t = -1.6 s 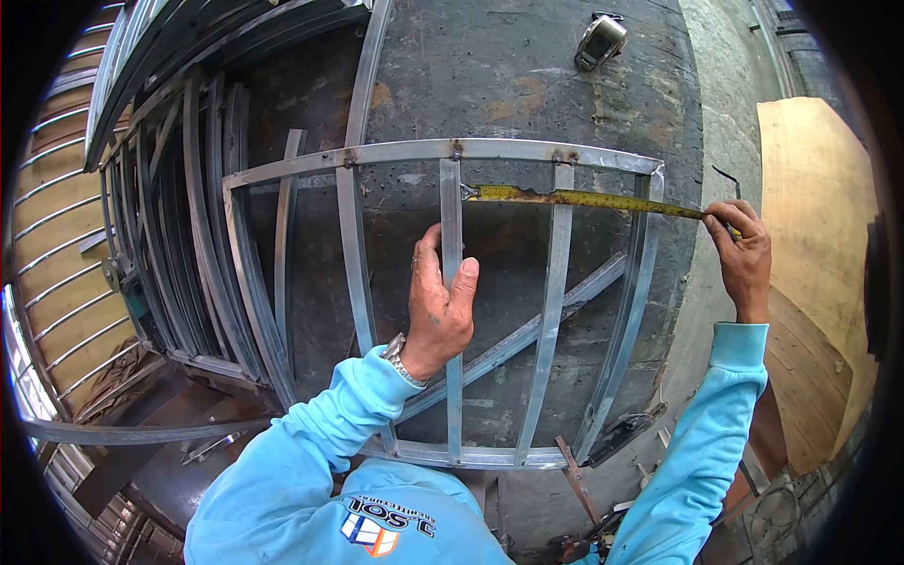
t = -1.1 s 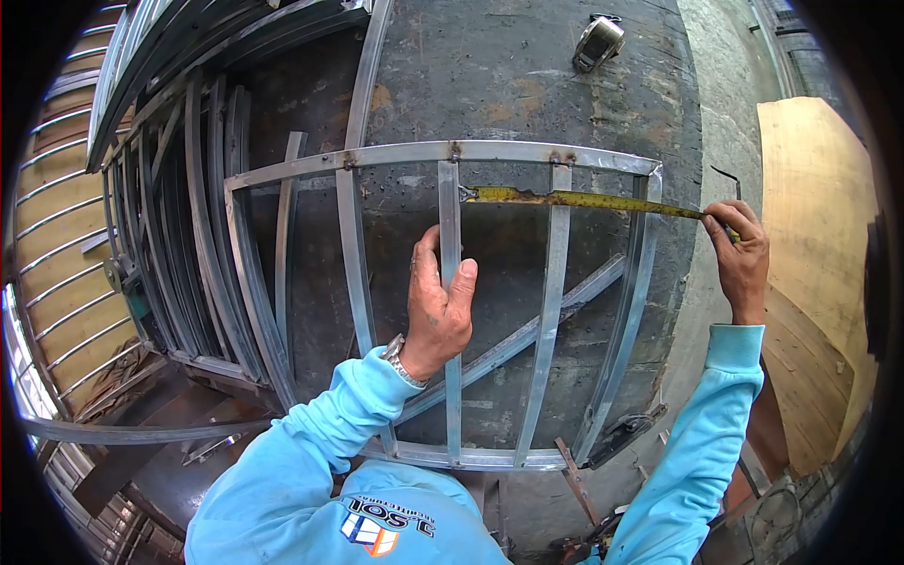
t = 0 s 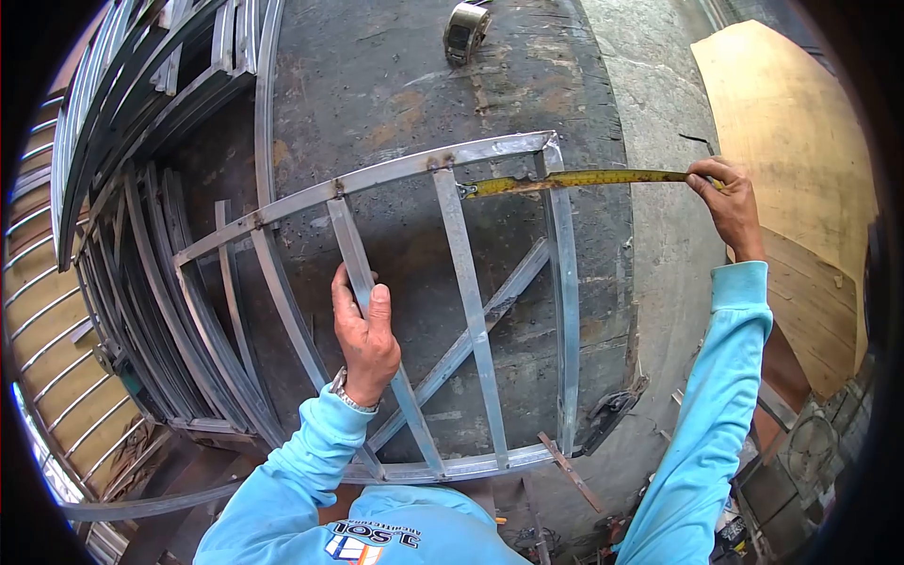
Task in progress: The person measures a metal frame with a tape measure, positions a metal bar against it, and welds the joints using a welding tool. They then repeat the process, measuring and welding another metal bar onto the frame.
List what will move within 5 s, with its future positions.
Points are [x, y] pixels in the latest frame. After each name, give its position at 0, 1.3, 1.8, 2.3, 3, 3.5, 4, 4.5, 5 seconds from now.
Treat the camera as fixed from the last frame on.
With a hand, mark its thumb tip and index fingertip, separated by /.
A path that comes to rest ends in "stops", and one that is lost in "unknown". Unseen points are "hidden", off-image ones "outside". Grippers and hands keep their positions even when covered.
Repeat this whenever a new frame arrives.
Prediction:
tape measure: [718, 179] [622, 363] [428, 535] [309, 376] [299, 373] [299, 373] hidden hidden hidden
black welding electrode holder: [607, 417] [607, 417] [607, 417] [610, 396] outside [495, 554] [471, 537] [473, 509] [474, 505]
left hand: [380, 286]/[360, 259] [372, 273]/[339, 255] [433, 538]/[446, 521] [322, 409]/[296, 388] [321, 463]/[301, 449] [384, 431]/[393, 412] [394, 419]/[412, 395] stops
right hand: [689, 177]/[691, 175] [601, 393]/[644, 327] outside/[466, 558] [602, 407]/[618, 394] outside/[595, 548] [456, 551]/[488, 542] [435, 532]/[469, 524] [439, 507]/[469, 498] [440, 504]/[469, 494]

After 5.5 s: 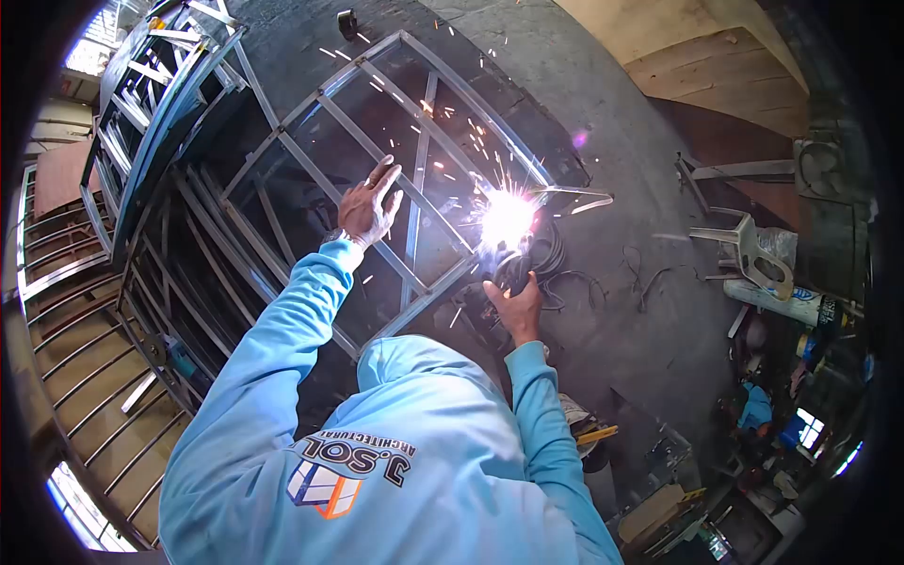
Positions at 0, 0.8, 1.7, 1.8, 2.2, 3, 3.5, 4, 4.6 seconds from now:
black welding electrode holder: [516, 271] [521, 270] [516, 275] [524, 274] [506, 300] [481, 307] stops
right hand: [484, 285]/[519, 272] [491, 277]/[516, 271] [486, 280]/[510, 275] [491, 278]/[513, 273] [475, 312]/[502, 297] [454, 325]/[480, 310] [455, 327]/[480, 312] [456, 324]/[482, 308] [455, 324]/[491, 302]

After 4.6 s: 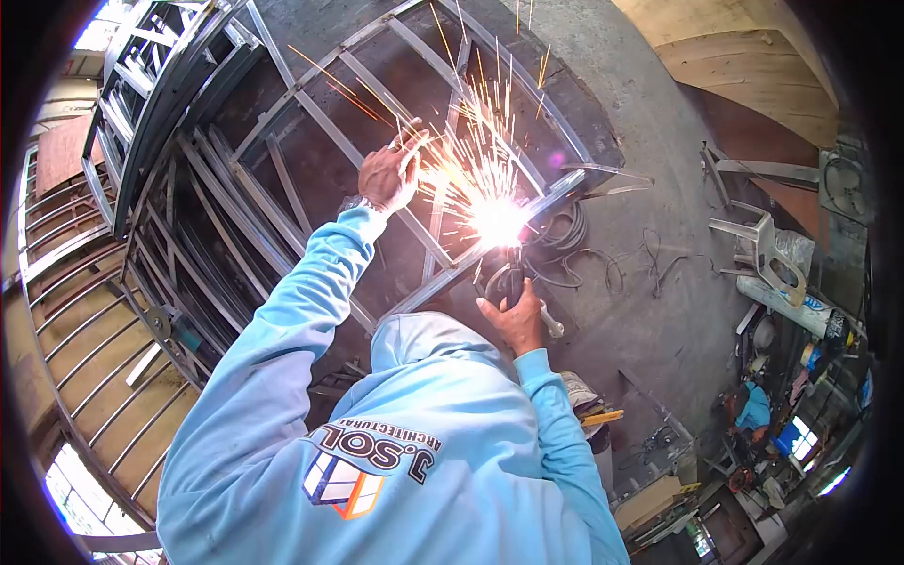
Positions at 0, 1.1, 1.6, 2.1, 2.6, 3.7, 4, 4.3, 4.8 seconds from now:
black welding electrode holder: [508, 282] [486, 308] [479, 316] [475, 313] [475, 313] [473, 315] [480, 315] [467, 328] [426, 352]
left hand: [413, 156]/[425, 132] [392, 300]/[388, 295] [461, 331]/[469, 319] [457, 327]/[467, 320] [457, 329]/[469, 326] [455, 327]/[462, 326] [458, 331]/[464, 327] [444, 347]/[451, 334] [419, 372]/[423, 363]
right hand: [480, 300]/[517, 279] [462, 332]/[488, 306] [457, 336]/[480, 316] [455, 334]/[475, 310] [452, 331]/[474, 311] [453, 333]/[474, 315] [451, 332]/[486, 308] [445, 348]/[468, 325] [425, 375]/[430, 346]

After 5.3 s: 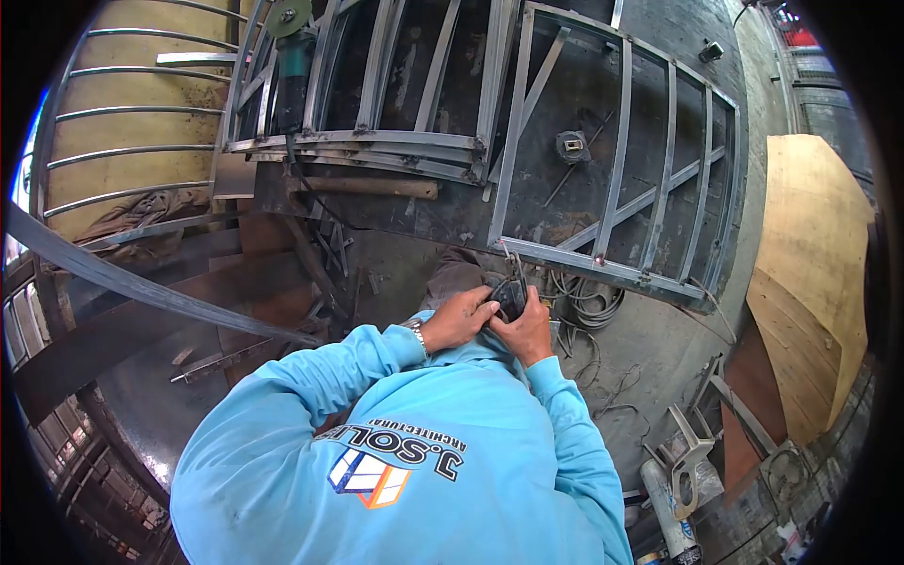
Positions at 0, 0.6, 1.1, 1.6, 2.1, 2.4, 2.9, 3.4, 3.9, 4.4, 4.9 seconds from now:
black welding electrode holder: [511, 295] [515, 294] [508, 301] [506, 298] [516, 300] [539, 306] [636, 315] [602, 324] [639, 331] [673, 353] [678, 347]
metal frame with crossbars: [633, 151] [633, 151] [633, 151] [633, 151] [633, 151] [633, 151] [633, 151] [618, 163] [614, 169] [642, 169] [651, 187]
left hand: [495, 304]/[495, 301] [497, 308]/[500, 299] [493, 311]/[493, 306] [490, 307]/[489, 305] [495, 313]/[498, 304] [506, 324]/[510, 313] [552, 279]/[553, 274] [634, 121]/[605, 95] [616, 105]/[605, 110] [622, 105]/[604, 100] [625, 103]/[605, 82]
right hand: [490, 309]/[517, 296] [487, 310]/[515, 292] [488, 317]/[515, 301] [485, 313]/[512, 298] [487, 313]/[515, 293] [507, 313]/[539, 300] [629, 319]/[625, 319] [601, 327]/[595, 327] [642, 333]/[630, 329] [673, 358]/[662, 349] [674, 330]/[668, 340]

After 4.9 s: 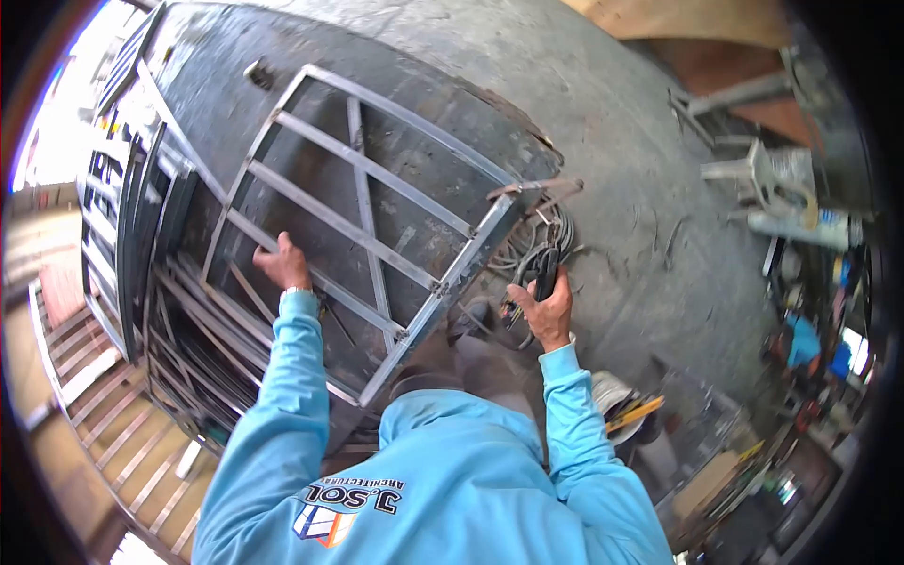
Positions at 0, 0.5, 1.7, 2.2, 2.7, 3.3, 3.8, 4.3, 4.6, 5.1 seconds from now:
black welding electrode holder: [545, 271] [536, 278] [527, 256] [527, 263] [520, 246] [517, 245] [518, 244] [518, 242] [536, 252] [520, 244]
left hand: [281, 233]/[264, 243] [559, 164]/[562, 144] [550, 151]/[553, 142] [541, 152]/[549, 142] [548, 156]/[558, 148] [549, 157]/[557, 150] [546, 156]/[556, 150] [554, 161]/[559, 156] [550, 158]/[559, 151] [547, 157]/[558, 151]
right hand: [509, 285]/[536, 273] [502, 290]/[528, 282] [494, 264]/[517, 256] [493, 272]/[517, 264] [485, 258]/[512, 252] [481, 257]/[509, 249] [484, 255]/[511, 250] [482, 255]/[509, 251] [495, 254]/[522, 245] [484, 257]/[511, 251]

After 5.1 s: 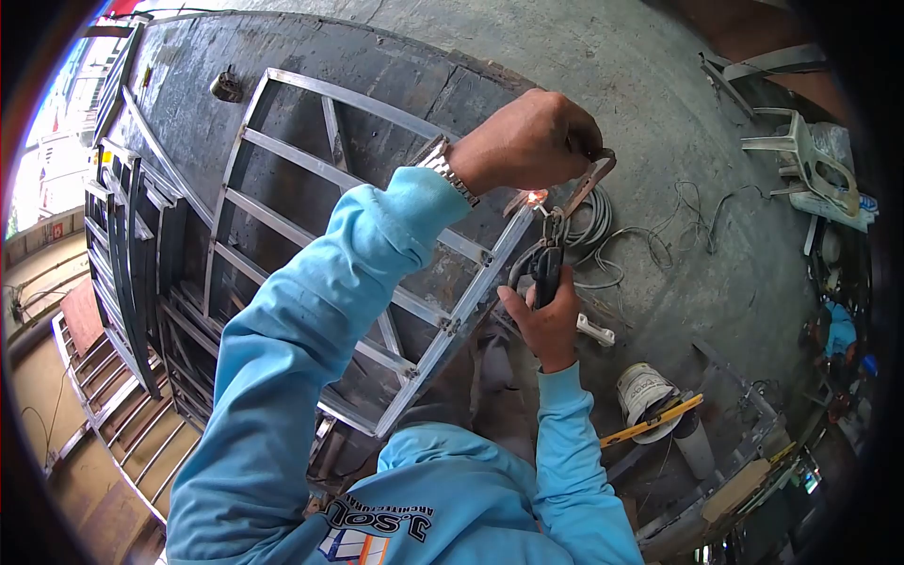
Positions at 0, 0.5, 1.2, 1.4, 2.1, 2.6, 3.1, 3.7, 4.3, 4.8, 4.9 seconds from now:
black welding electrode holder: [547, 268] [555, 265] [595, 328] [594, 343] [577, 357] [592, 362] [589, 309] [568, 273] [556, 263] stops
thin welding rod: hidden hidden hidden [318, 363] [331, 365] [409, 369] [490, 273] [495, 240] [510, 234] stops
left hand: [578, 158]/[593, 147] [580, 158]/[593, 146] [521, 214]/[496, 179] [467, 393]/[459, 381] [363, 377]/[355, 367] [403, 421]/[405, 405] [421, 321]/[439, 303] [400, 292]/[423, 272] [400, 294]/[429, 267] stops
right hand: [501, 289]/[536, 275] [510, 281]/[543, 268] [550, 348]/[587, 318] [555, 364]/[591, 325] [540, 381]/[567, 350] [553, 382]/[581, 357] [551, 333]/[578, 308] [532, 296]/[556, 278] [519, 283]/[544, 267] stops

